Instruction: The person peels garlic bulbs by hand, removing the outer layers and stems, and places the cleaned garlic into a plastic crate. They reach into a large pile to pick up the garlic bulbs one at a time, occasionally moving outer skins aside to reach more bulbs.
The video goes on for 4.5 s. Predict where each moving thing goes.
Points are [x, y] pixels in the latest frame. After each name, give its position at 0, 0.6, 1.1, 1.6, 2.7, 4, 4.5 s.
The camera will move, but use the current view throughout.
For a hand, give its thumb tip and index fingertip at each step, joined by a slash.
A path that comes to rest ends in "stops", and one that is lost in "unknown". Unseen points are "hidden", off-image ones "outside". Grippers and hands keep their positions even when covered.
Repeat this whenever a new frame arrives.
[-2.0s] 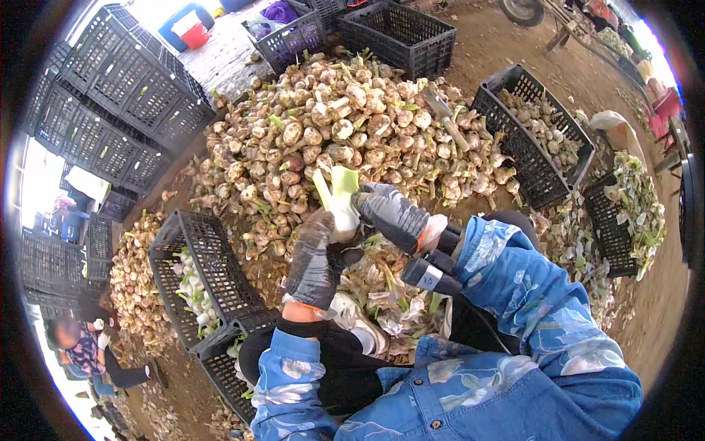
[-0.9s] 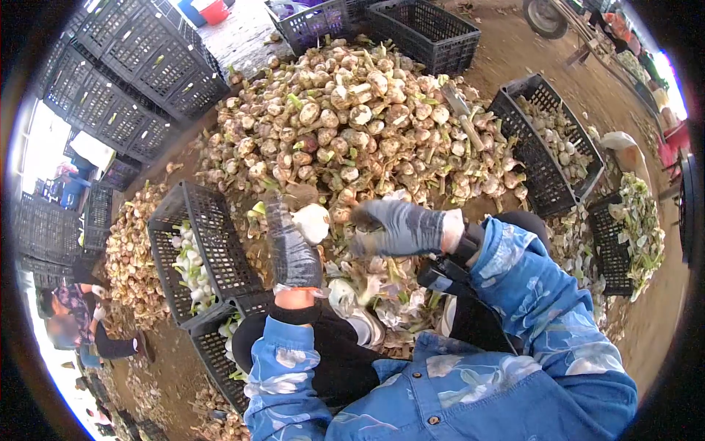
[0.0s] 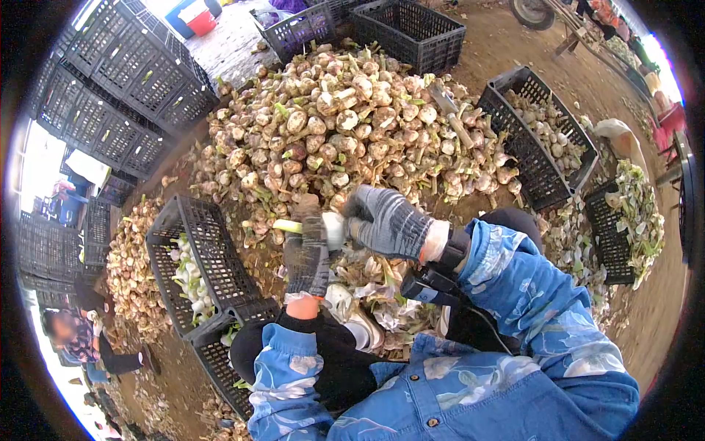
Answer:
large garlic bulb with green stem: [329, 229] [321, 241] [318, 233] [300, 241] [173, 309] hidden hidden
garlic bulb with slender stem: hidden hidden hidden hidden hidden [276, 243] [360, 210]
left hand: [315, 211]/[315, 207] [295, 218]/[300, 216] [287, 210]/[294, 207] [273, 213]/[293, 210] [176, 311]/[166, 307] [274, 230]/[279, 233] [364, 192]/[343, 171]
right hand: [352, 221]/[351, 215] [329, 230]/[335, 244] [340, 215]/[346, 210] [325, 248]/[313, 236] [361, 274]/[363, 261] [335, 243]/[331, 229] [376, 193]/[371, 204]

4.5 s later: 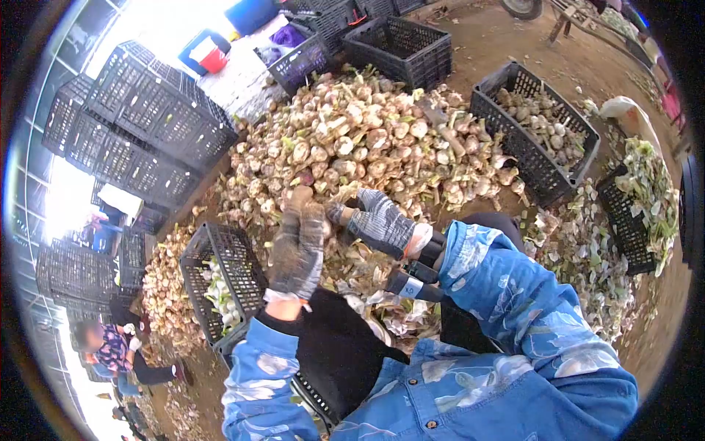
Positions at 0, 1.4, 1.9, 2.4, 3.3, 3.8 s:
garlic bulb with slender stem: [321, 224] [352, 278] [356, 279] [331, 290] [361, 294] [365, 282]
left hand: [313, 211]/[307, 195] [331, 266]/[347, 256] [355, 276]/[355, 267] [317, 281]/[328, 293] [342, 282]/[342, 265] [352, 281]/[361, 273]
right hand: [333, 210]/[335, 219] [375, 267]/[373, 267] [382, 240]/[381, 235] [377, 279]/[380, 267] [381, 288]/[371, 283] [378, 271]/[375, 267]

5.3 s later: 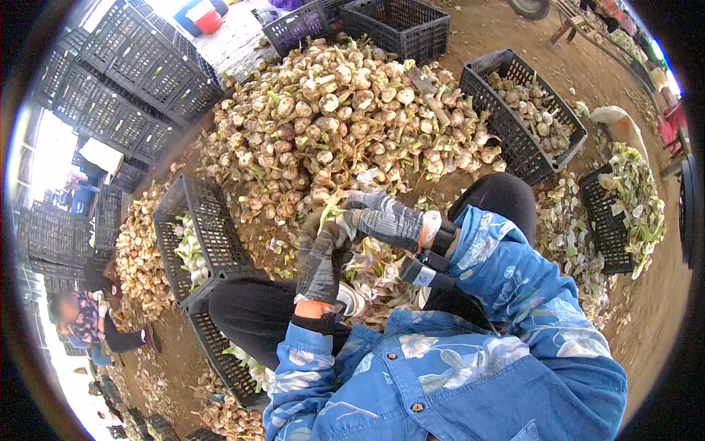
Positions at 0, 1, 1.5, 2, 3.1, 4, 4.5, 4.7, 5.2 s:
garlic bulb with slender stem: [334, 233] [346, 252] [349, 259] [349, 263] [336, 233] [333, 244] [331, 227] [325, 224] [312, 232]
left hand: [330, 223]/[329, 213] [342, 233]/[344, 231] [344, 240]/[349, 236] [349, 244]/[352, 243] [320, 217]/[338, 211] [310, 223]/[322, 224] [314, 221]/[318, 214] [301, 216]/[313, 208] [304, 226]/[311, 219]
right hand: [346, 217]/[338, 218] [348, 224]/[340, 216] [351, 232]/[343, 224] [351, 235]/[343, 229] [348, 217]/[343, 219] [343, 237]/[342, 247] [352, 221]/[353, 220] [358, 200]/[359, 198] [335, 226]/[343, 225]

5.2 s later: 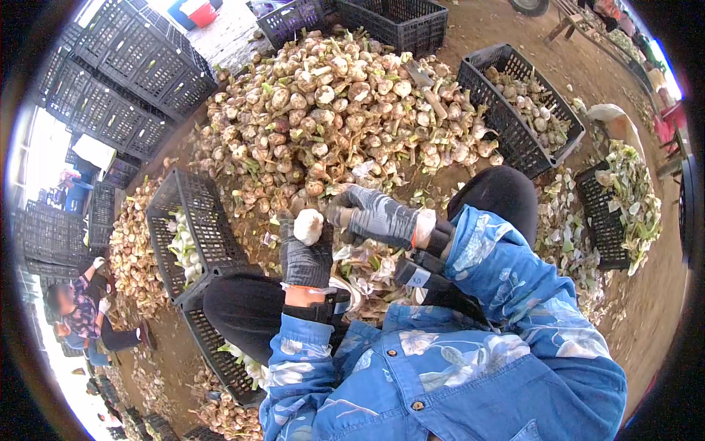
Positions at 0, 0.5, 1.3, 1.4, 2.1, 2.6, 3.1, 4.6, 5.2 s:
garlic bulb with slender stem: [308, 226] [318, 228] [316, 225] [314, 226] [310, 219] [152, 244] hidden hidden hidden
brown-skinned garlic bulb: [315, 187] [315, 187] [315, 187] [315, 187] [315, 187] [315, 187] [315, 167] [327, 195] [330, 197]
left hand: [299, 220]/[307, 212] [293, 211]/[326, 204] [290, 214]/[318, 207] [287, 213]/[312, 209] [292, 208]/[303, 207] [120, 230]/[126, 226] [321, 160]/[300, 154] [322, 180]/[317, 171] [310, 167]/[337, 179]
right hand: [333, 220]/[340, 219] [327, 214]/[333, 233] [335, 243]/[326, 235] [342, 262]/[333, 256] [350, 262]/[343, 253] [357, 256]/[349, 247] [357, 249]/[353, 241] [343, 180]/[346, 194] [351, 184]/[351, 180]

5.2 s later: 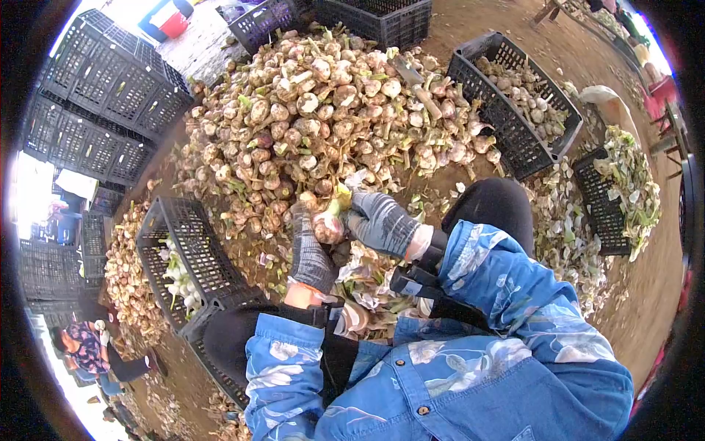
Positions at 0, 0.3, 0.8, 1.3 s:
brown-skinned garlic bulb: [327, 227] [327, 221] [327, 222] [313, 229]
left hand: [302, 202]/[334, 212] [306, 211]/[325, 209] [304, 211]/[325, 208] [291, 216]/[312, 215]
right hand: [350, 215]/[350, 210] [354, 204]/[352, 199] [356, 192]/[343, 195] [366, 206]/[367, 171]

